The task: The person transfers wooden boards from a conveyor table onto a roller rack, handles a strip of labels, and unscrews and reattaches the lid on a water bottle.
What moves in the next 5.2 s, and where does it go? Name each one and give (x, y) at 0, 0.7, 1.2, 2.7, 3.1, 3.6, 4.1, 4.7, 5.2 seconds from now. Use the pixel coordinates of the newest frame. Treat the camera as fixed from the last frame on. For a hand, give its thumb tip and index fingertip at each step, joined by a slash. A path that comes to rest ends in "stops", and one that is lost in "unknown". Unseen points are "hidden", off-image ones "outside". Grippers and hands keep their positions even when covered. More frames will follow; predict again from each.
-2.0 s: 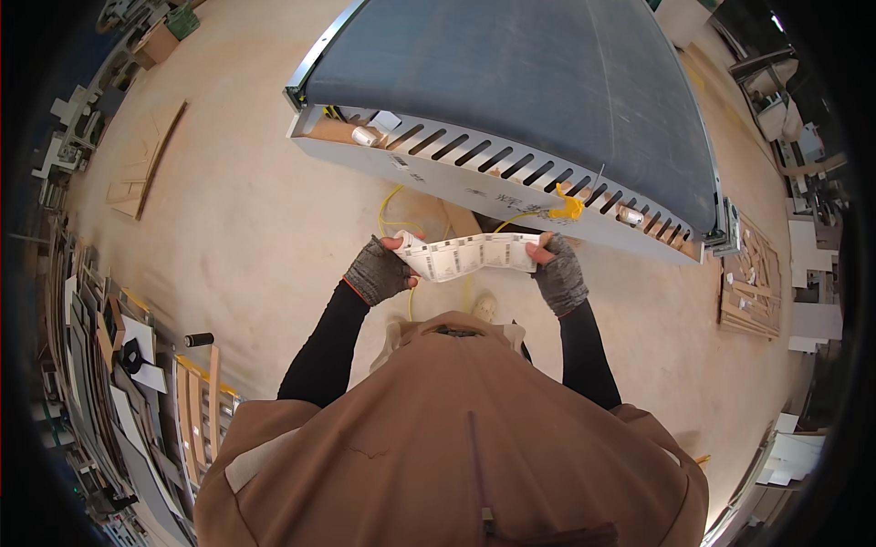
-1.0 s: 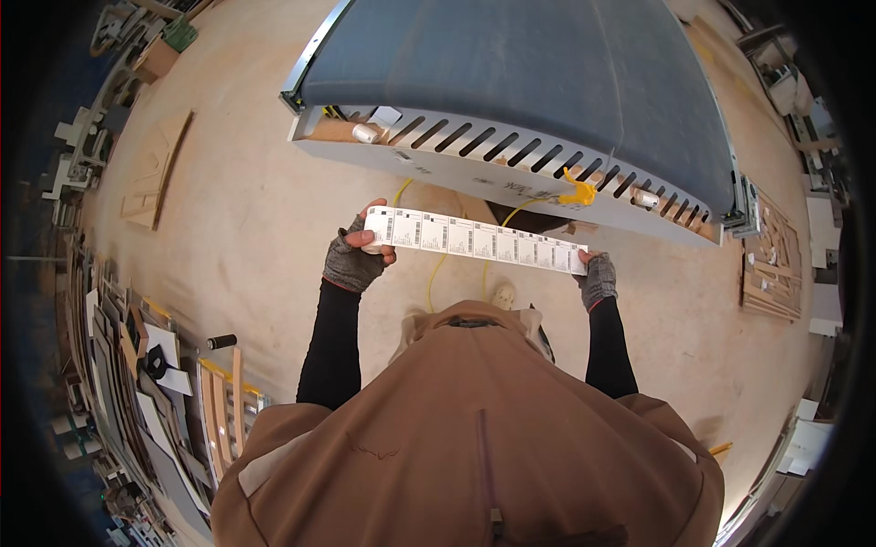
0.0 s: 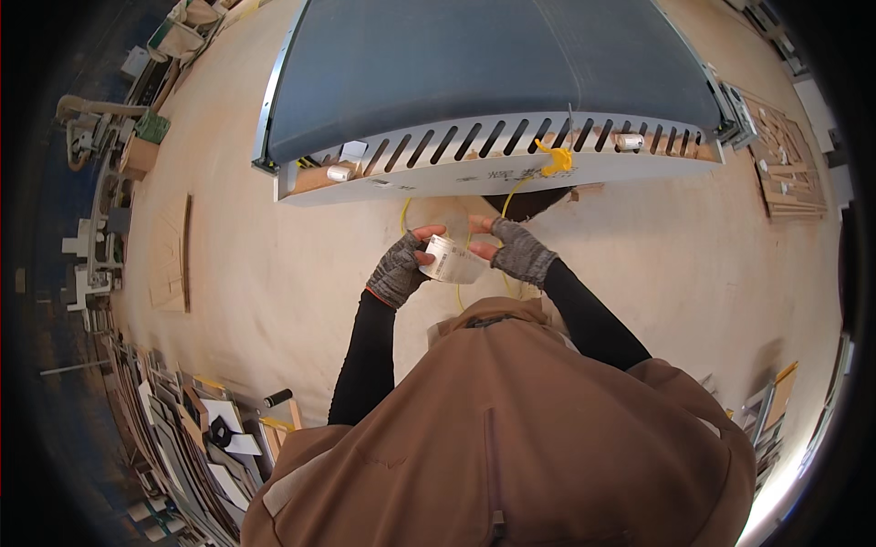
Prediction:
long white label strip: (453, 260) (499, 252) (568, 240) (495, 434) (530, 451) (518, 459) (511, 418) (499, 417) (474, 456)
yellow air blow gun with hose: (557, 160) (557, 160) (557, 160) (553, 319) (549, 318) (505, 325) (463, 332) (448, 332) (451, 374)
small folded piece of white labels: hidden (497, 235) (473, 150) (462, 162) (462, 162) (462, 162) (462, 162) (462, 162) hidden
left hand: (429, 259)/(439, 229) (486, 253)/(490, 227) (461, 169)/(459, 147) (505, 450)/(498, 457) (544, 452)/(543, 458) (528, 442)/(526, 448) (519, 424)/(514, 434) (489, 423)/(487, 429) (495, 461)/(501, 463)
right hand: (478, 246)/(483, 224) (500, 245)/(506, 250) (586, 243)/(583, 251) (555, 341)/(573, 330) (557, 340)/(574, 330) (518, 345)/(525, 336) (468, 358)/(479, 342) (455, 362)/(464, 348) (460, 404)/(470, 387)

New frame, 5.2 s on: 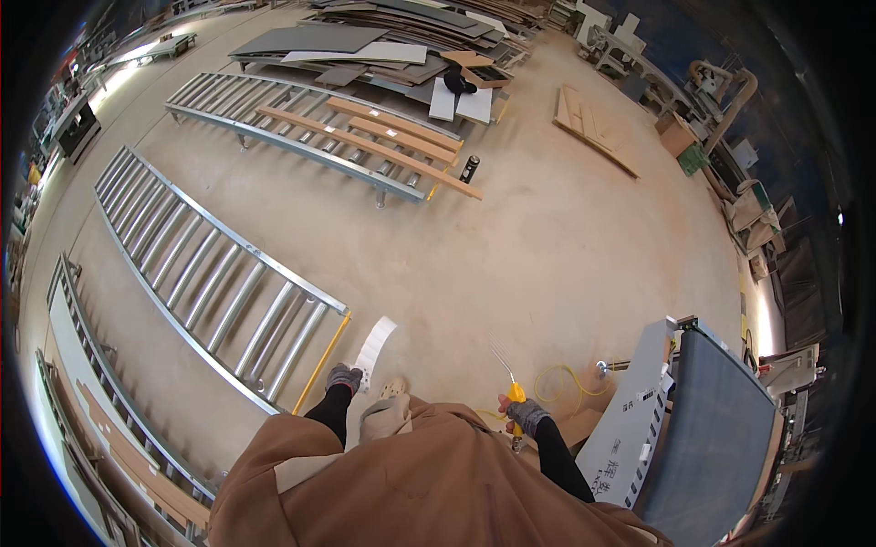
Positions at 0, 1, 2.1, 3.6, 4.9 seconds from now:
long white label strip: (371, 351) (371, 302) (479, 260) (445, 228) (467, 257)
yellow air blow gun with hose: (516, 394) (520, 302) (516, 270) (453, 235) (463, 264)
long narrow wooden board: (372, 148) (372, 148) (372, 148) (394, 146) (457, 195)
left hand: (358, 371)/(346, 371) (370, 291)/(358, 298) (468, 218)/(466, 218) (414, 168)/(422, 176) (459, 247)/(463, 249)
right hand: (501, 397)/(503, 407) (509, 309)/(515, 318) (499, 273)/(503, 277) (444, 234)/(447, 240) (466, 261)/(466, 267)

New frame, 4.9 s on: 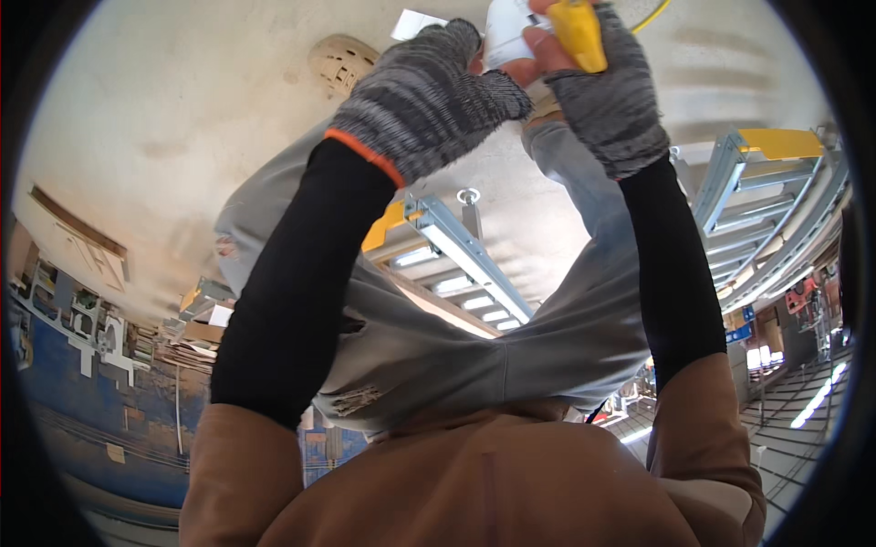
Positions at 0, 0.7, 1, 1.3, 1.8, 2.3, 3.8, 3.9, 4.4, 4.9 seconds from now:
long white label strip: (504, 34) outside outside (448, 17) (568, 183) (487, 66) (758, 104) (665, 101) (602, 105) (585, 130)
yellow air blow gun with hose: (578, 33) (657, 30) (651, 16) (638, 58) (570, 104) outside (728, 88) (715, 33) outside outside
left hand: (507, 89)/(476, 64) outside outside (629, 82)/(640, 22) (600, 156)/(539, 83) (488, 38)/(413, 35) (729, 157)/(731, 44) (709, 163)/(741, 76) (655, 115)/(651, 105) (645, 114)/(652, 102)
right hand: (545, 32)/(553, 9) (629, 30)/(646, 7) (619, 2)/outside (596, 36)/outside (821, 134)/(801, 100) (695, 46)/(706, 33) (643, 43)/(716, 7) (673, 36)/(722, 11) (601, 44)/(631, 24) (569, 54)/(602, 25)

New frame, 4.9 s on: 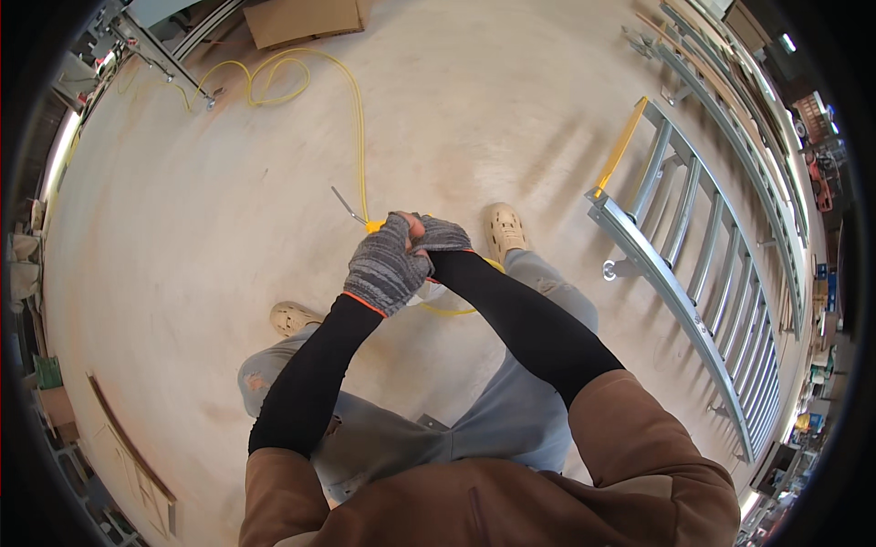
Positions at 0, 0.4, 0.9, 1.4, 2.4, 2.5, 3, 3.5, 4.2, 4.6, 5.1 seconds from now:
long white label strip: (426, 291) (412, 296) (392, 304) (349, 240) (339, 244) stops
yellow air blow gun with hose: (375, 227) (419, 192) (428, 193) (450, 176) (424, 290) (424, 288) (392, 251) (419, 264) (433, 233) (437, 279) (446, 251)
left hand: (422, 247)/(419, 238) (446, 276)/(449, 255) (420, 272)/(404, 196) (356, 230)/(327, 179) (433, 264)/(414, 301) (435, 272)/(413, 310) (406, 242)/(392, 275) (441, 286)/(410, 277) (453, 250)/(445, 211) (206, 210)/(224, 208) (243, 204)/(252, 222)
right hand: (394, 259)/(406, 234) (427, 225)/(435, 202) (403, 240)/(399, 220) (419, 187)/(424, 184) (517, 242)/(511, 221) (513, 243)/(507, 222) (507, 222)/(504, 200) (463, 243)/(459, 233) (419, 252)/(432, 190) (419, 305)/(422, 297) (436, 286)/(446, 283)

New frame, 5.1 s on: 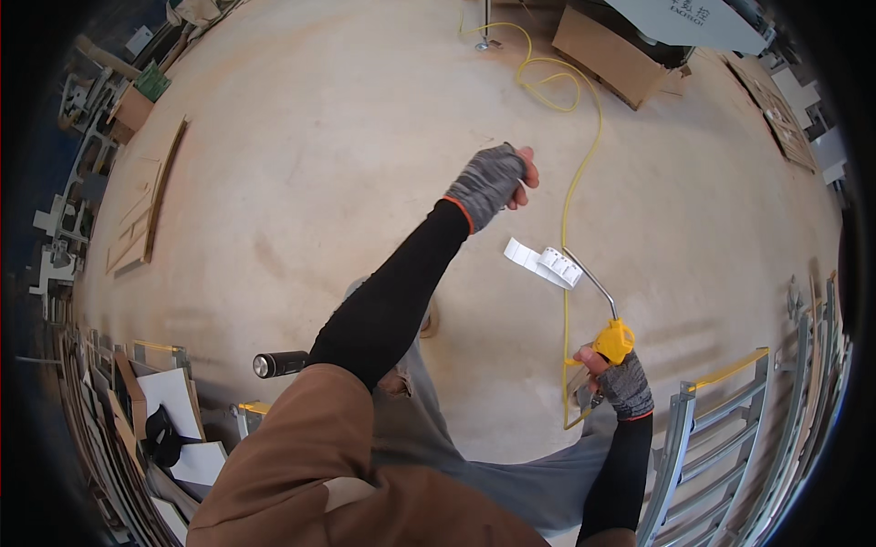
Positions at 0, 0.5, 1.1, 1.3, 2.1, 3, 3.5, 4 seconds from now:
yellow air blow gun with hose: (613, 342) (592, 400) (621, 373) (626, 373) (590, 321) (626, 339) (618, 332) (625, 332)
left hand: (530, 158)/(523, 177) (540, 332)/(543, 327) (549, 303)/(542, 293) (582, 207)/(555, 222) (603, 325)/(625, 309) (548, 337)/(549, 308) stops
right hand: (586, 357)/(588, 361) (568, 422)/(573, 420) (594, 388)/(604, 392) (599, 386)/(606, 387) (571, 339)/(591, 327) (611, 336)/(626, 331) (602, 335)/(624, 319) (609, 329)/(628, 320)

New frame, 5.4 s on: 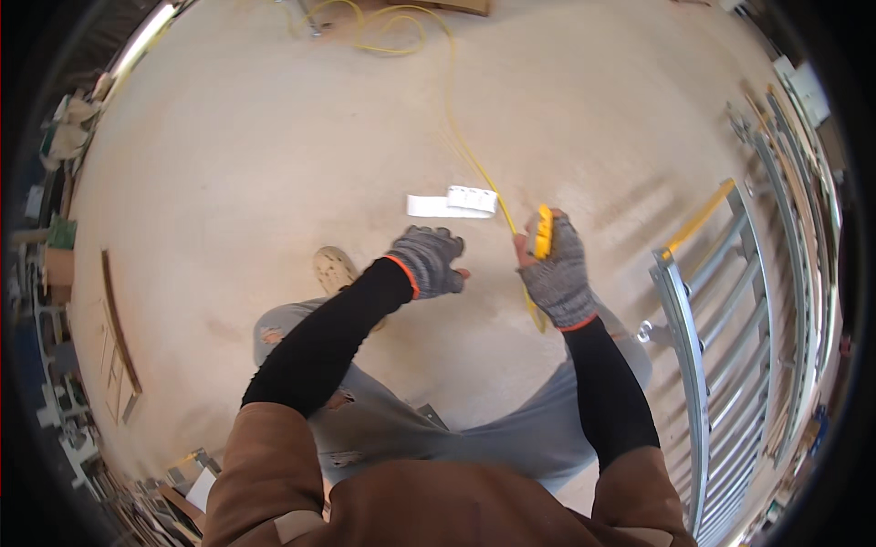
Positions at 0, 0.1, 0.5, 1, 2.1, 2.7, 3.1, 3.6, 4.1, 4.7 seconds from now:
yellow air blow gun with hose: (543, 232) (547, 232) (578, 231) (533, 233) (496, 293) (404, 410) (429, 401) (456, 382) (663, 407) (620, 439)
black water bottle with steel lid: hidden hidden (270, 417) (270, 417) (270, 417) (286, 412) (281, 427) (229, 342) (259, 245) (444, 282)
left hand: (463, 280)/(453, 252) (467, 279)/(455, 253) (483, 281)/(474, 258) (461, 296)/(444, 273) (285, 381)/(295, 380) (286, 398)/(297, 429) (279, 410)/(287, 437) (226, 342)/(212, 339) (320, 218)/(304, 154) (454, 298)/(465, 224)
right hand: (523, 237)/(540, 220) (526, 243)/(541, 218) (549, 243)/(561, 229) (515, 238)/(546, 219) (474, 309)/(480, 304) (414, 415)/(400, 389) (423, 426)/(425, 404) (456, 402)/(456, 374) (631, 402)/(650, 395) (589, 436)/(605, 435)

